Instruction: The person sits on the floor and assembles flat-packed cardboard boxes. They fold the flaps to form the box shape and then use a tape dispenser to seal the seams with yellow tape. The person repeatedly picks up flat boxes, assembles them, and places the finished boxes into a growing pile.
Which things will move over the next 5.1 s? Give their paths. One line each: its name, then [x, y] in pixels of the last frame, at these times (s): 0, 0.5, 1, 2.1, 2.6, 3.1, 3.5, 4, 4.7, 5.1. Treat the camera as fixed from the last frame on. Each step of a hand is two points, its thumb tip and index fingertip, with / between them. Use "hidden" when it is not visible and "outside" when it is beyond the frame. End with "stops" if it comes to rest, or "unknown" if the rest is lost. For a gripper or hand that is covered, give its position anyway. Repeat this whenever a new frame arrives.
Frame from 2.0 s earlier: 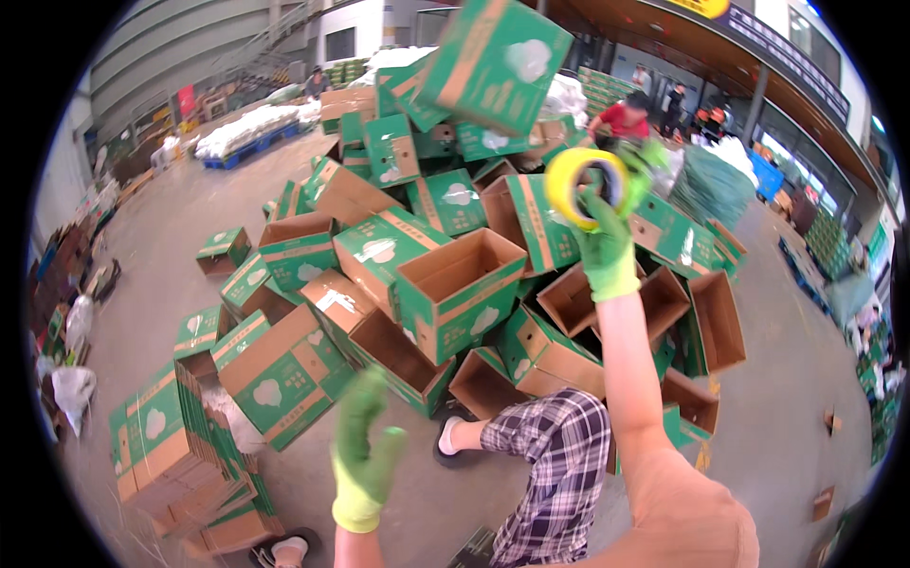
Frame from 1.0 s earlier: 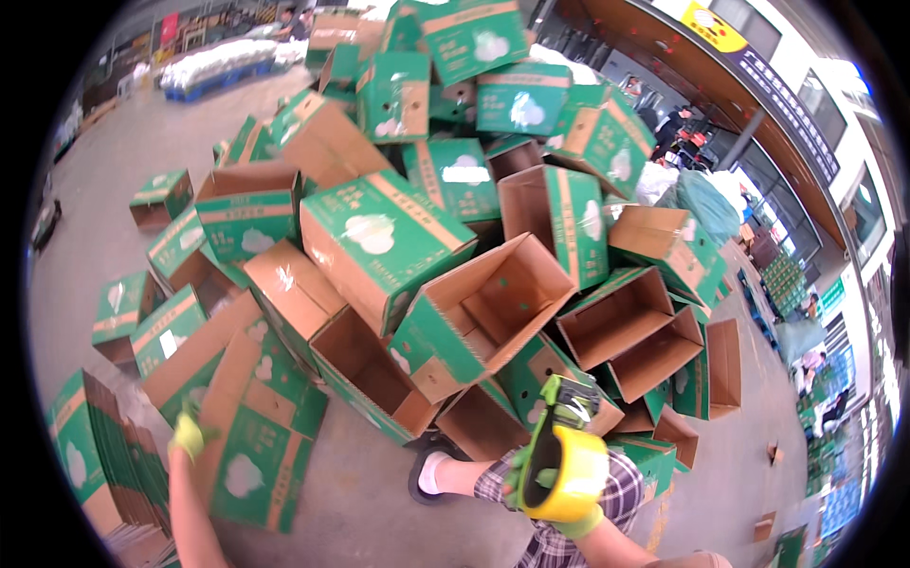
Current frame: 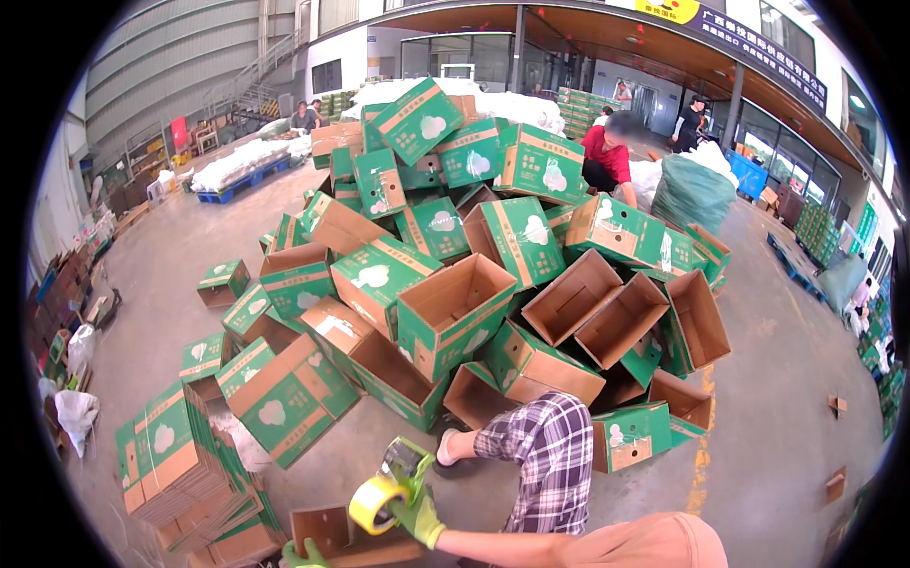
green tape dispenser with yellow tape roll: [387, 490] [375, 537] [340, 429] [317, 492] [316, 485] [453, 477] [338, 416] [344, 470] [427, 460] [445, 487]
green and brown cardboard box: [338, 538] [371, 533] [372, 513] [381, 510] [386, 503] [370, 492] [368, 510] [374, 502] [364, 513] [364, 513]
left hand: [306, 539]/[293, 541] [373, 560]/[369, 554] [352, 544]/[309, 540] [398, 523]/[378, 502] [402, 517]/[380, 499] [365, 508]/[344, 497] [359, 536]/[330, 528] [365, 516]/[339, 510] [344, 520]/[350, 513] [342, 520]/[378, 504]
right hand: [389, 499]/[391, 481] [384, 531]/[374, 520] [353, 451]/[350, 449] [336, 488]/[320, 483] [309, 491]/[313, 485] [458, 483]/[448, 483] [329, 419]/[333, 420] [350, 473]/[337, 470] [443, 459]/[432, 444] [478, 493]/[447, 460]

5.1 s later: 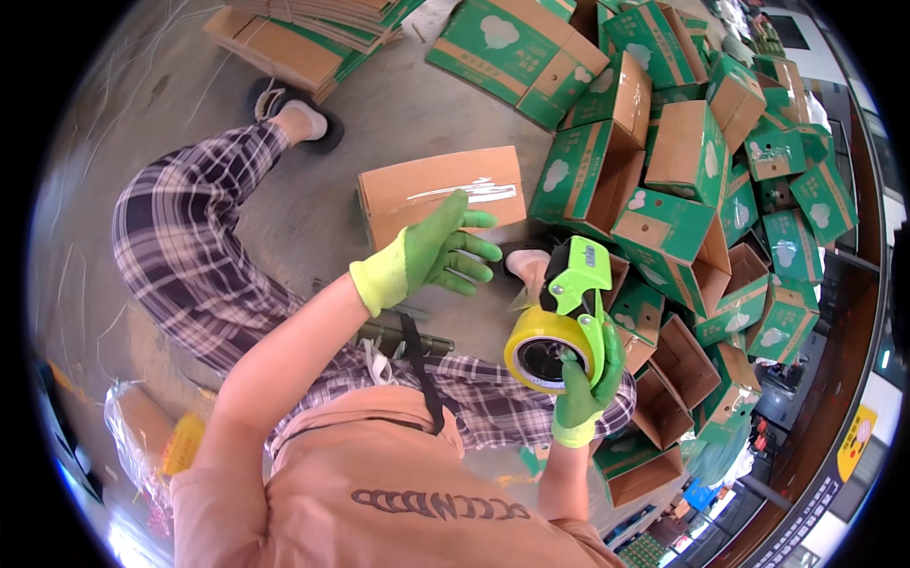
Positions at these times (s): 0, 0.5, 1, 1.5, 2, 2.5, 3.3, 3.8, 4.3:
green tape dispenser with yellow tape roll: [560, 321] [554, 322] [518, 328] [500, 328] [505, 327] [534, 332] [498, 307] [465, 307] hidden
green and brown cardboard box: [441, 196] [441, 196] [441, 196] [441, 196] [441, 196] [441, 196] [441, 196] [441, 196] [447, 220]
left hand: [462, 192]/[492, 227] [497, 276]/[514, 247] [495, 284]/[502, 254] [469, 229]/[473, 230] [464, 243]/[476, 218] [439, 254]/[458, 236] [447, 197]/[467, 177] [410, 85]/[429, 75] [422, 161]/[421, 169]
right hand: [566, 365]/[602, 323] [573, 369]/[562, 326] [538, 373]/[523, 332] [519, 369]/[508, 330] [526, 369]/[523, 324] [555, 384]/[566, 355] [512, 358]/[517, 328] [470, 338]/[469, 306] [426, 285]/[430, 283]

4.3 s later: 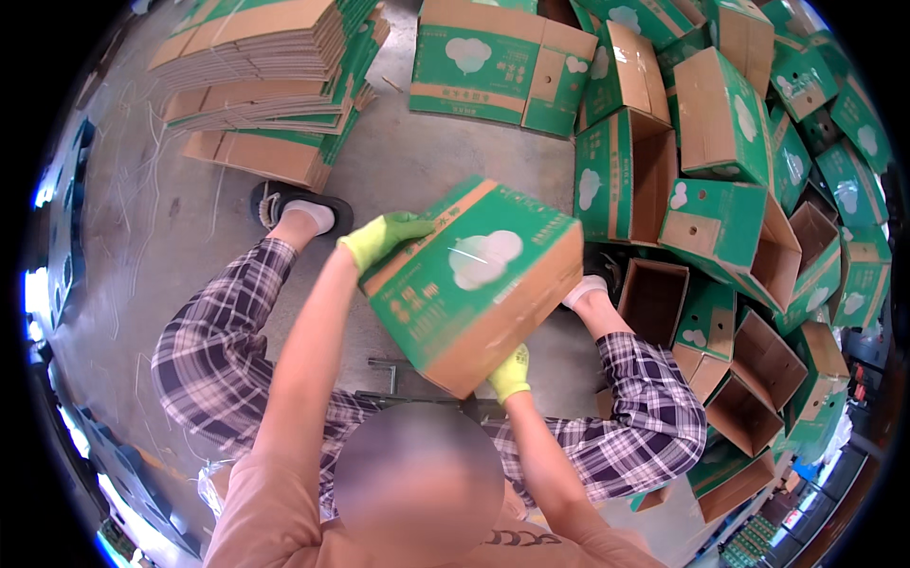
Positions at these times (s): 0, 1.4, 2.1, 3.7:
green tape dispenser with yellow tape roll: hidden [504, 331] [499, 354] [499, 298]
green and brown cardboard box: [499, 67] [499, 67] [489, 103] [416, 287]
left hand: [433, 230]/[438, 235] [548, 146]/[545, 115] [457, 63]/[455, 40] [392, 285]/[393, 267]
right hand: [480, 345]/[484, 341] [494, 346]/[488, 331] [497, 355]/[499, 342] [494, 314]/[515, 292]

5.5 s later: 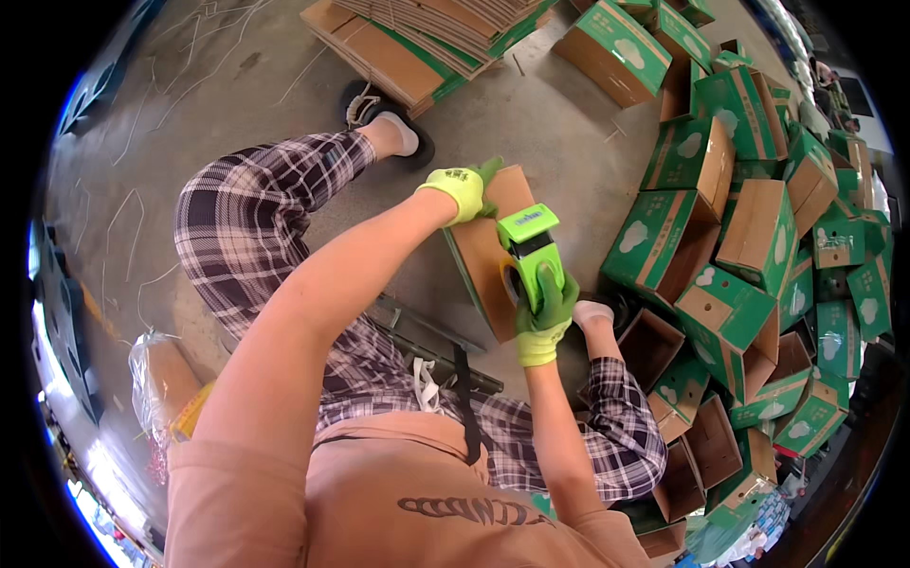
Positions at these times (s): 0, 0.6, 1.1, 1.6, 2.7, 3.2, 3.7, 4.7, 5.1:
green tape dispenser with yellow tape roll: [529, 256] [440, 126] [495, 228] [594, 292] [539, 296] [503, 375] [804, 544] hidden hidden
green and brown cardboard box: [493, 253] [500, 259] [496, 258] [515, 224] [567, 236] [569, 308] [811, 537] hidden hidden
left hand: [493, 213]/[493, 167] [487, 291]/[510, 265] [484, 290]/[488, 244] [452, 278]/[496, 252] [513, 278]/[534, 246] [497, 364]/[544, 327] [619, 548]/[698, 561] [539, 158]/[543, 130] [604, 68]/[568, 34]
right hand: [524, 289]/[542, 268] [458, 138]/[457, 121] [538, 263]/[528, 232] [594, 280]/[593, 270] [525, 278]/[526, 288] [482, 351]/[489, 349] [806, 524]/[804, 508] [554, 360]/[565, 350] [656, 135]/[674, 135]

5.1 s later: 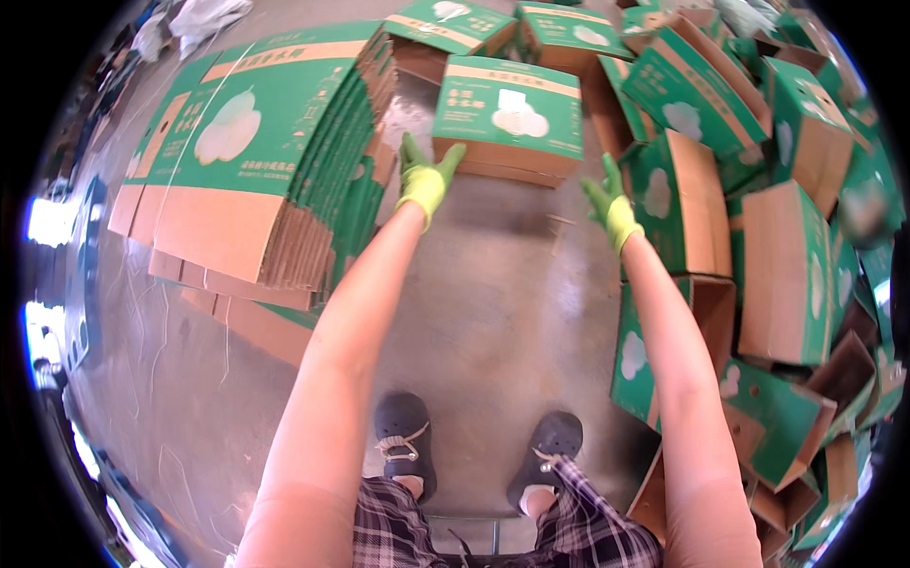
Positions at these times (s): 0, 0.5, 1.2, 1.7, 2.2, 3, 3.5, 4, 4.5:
green and brown cardboard box: [508, 121] [496, 166] [520, 152] stops
strapped bundle of flat cardboard boxes: [242, 156] [242, 156] [254, 201] [254, 265] [493, 456] [513, 356] [523, 255] [511, 242] [511, 242]
strapped bundle of flat cardboard boxes: [249, 284] [249, 284] [261, 302] [303, 318] [357, 337] [478, 452] [482, 373] [475, 354] [489, 367]
left hand: [464, 148]/[405, 132] [472, 322]/[466, 283] [123, 247]/[144, 229] [180, 336]/[189, 315] [322, 524]/[303, 470] [321, 366]/[339, 343] [341, 302]/[344, 261] [321, 260]/[344, 243] [345, 363]/[337, 324]
right hand: [580, 184]/[604, 160] [588, 203]/[607, 183] [403, 173]/[381, 167] [436, 239]/[416, 219] [668, 468]/[659, 440] [666, 386]/[650, 374] [649, 320]/[617, 310] [659, 386]/[646, 352] [652, 357]/[646, 324]

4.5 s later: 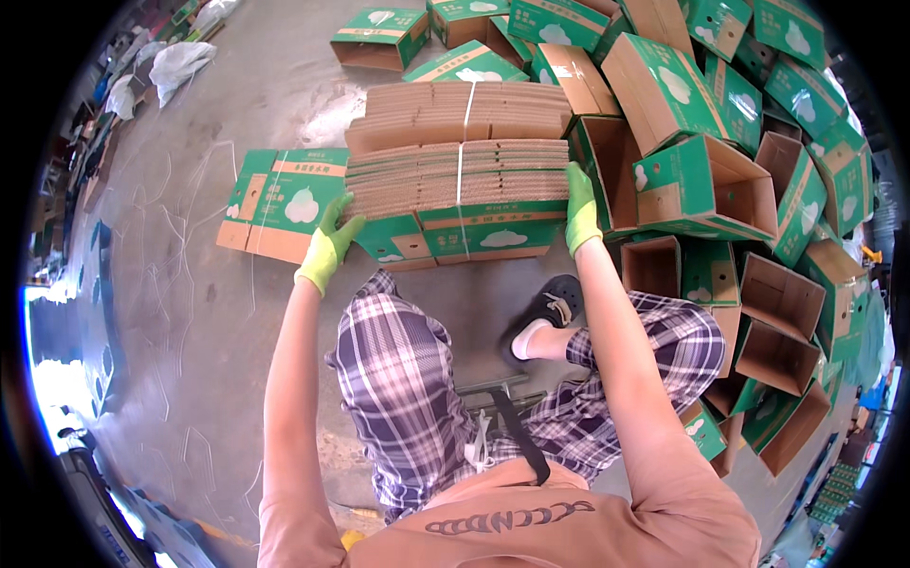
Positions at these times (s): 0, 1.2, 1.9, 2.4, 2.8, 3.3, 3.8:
strapped bundle of flat cardboard boxes: [458, 199] [474, 283] [504, 270] [497, 252] [565, 256] [523, 234] [606, 301]
left hand: [360, 219]/[351, 203] [322, 272]/[356, 274] [372, 318]/[369, 279] [450, 434]/[455, 396] outside/[634, 556] [299, 371]/[308, 285] [587, 523]/[644, 478]
right hand: [571, 169]/[567, 161] [610, 242]/[580, 244] [631, 261]/[608, 256] [627, 244]/[604, 239] [613, 255]/[591, 249] [639, 249]/[619, 243] [574, 348]/[557, 343]

